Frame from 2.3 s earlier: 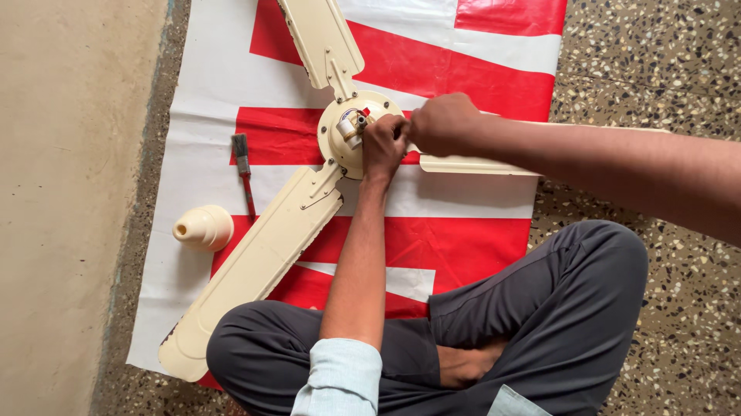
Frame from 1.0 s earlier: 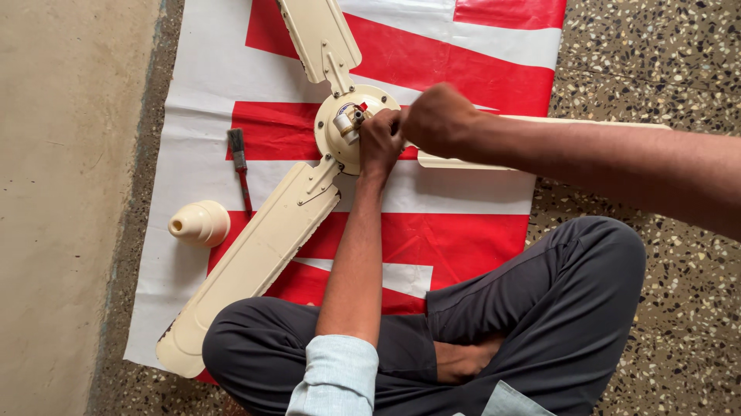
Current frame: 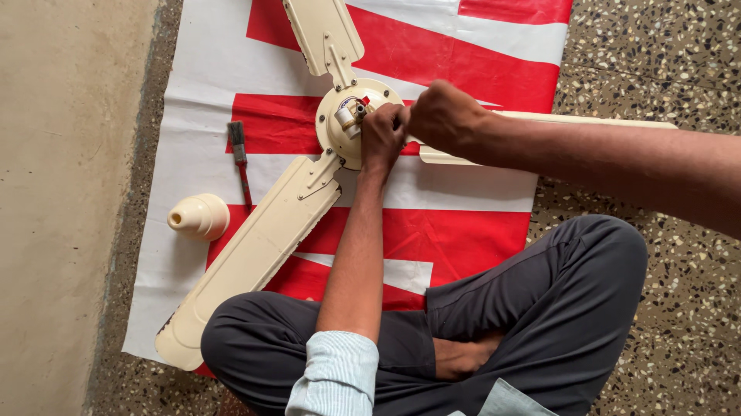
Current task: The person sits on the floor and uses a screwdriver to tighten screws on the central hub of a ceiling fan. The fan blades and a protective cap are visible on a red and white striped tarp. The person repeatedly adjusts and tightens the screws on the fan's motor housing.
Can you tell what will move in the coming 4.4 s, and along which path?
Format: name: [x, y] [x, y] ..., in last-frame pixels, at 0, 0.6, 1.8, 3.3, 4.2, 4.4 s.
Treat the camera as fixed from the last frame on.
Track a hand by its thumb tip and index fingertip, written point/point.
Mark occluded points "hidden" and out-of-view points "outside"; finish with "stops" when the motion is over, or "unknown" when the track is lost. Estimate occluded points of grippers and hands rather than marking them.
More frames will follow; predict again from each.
black-handled screwdriver: hidden [400, 119] [407, 120] [414, 127] [404, 134] [405, 134]
left hand: [405, 115]/[403, 117] [407, 115]/[402, 120] [410, 120]/[408, 115] [406, 144]/[398, 132] [403, 142]/[396, 141] [403, 141]/[396, 140]
right hand: [419, 117]/[426, 113] [420, 119]/[432, 123] [416, 116]/[436, 114] [417, 129]/[432, 125] [409, 134]/[428, 131] [411, 128]/[421, 125]

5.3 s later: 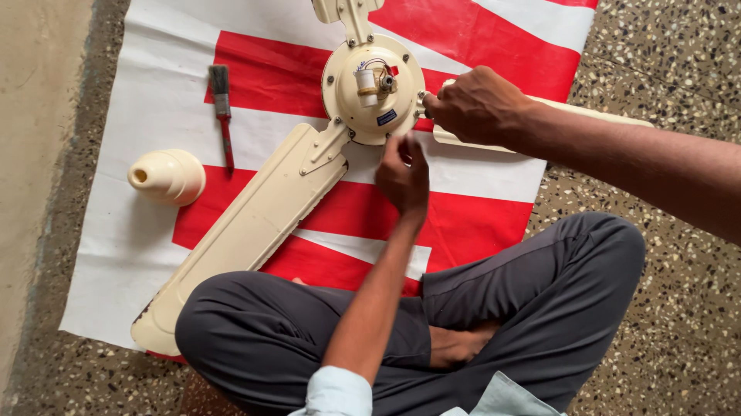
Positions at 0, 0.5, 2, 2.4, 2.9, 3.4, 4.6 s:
black-handled screwdriver: [427, 109] [421, 111] [468, 176] [456, 189] [461, 193] [469, 192] [461, 186]
cream conical fan cap: [168, 178] [168, 178] [168, 178] [168, 178] [168, 178] [161, 166] [403, 75]
left hand: [412, 133]/[409, 145] [407, 113]/[409, 107] [404, 109]/[403, 103] [401, 114]/[403, 108] [398, 169]/[392, 160] [175, 172]/[123, 123] [392, 62]/[409, 46]
right hand: [436, 100]/[444, 97] [434, 101]/[441, 97] [466, 182]/[482, 173] [450, 200]/[464, 191] [454, 200]/[479, 186] [458, 200]/[475, 186] [452, 195]/[460, 179]

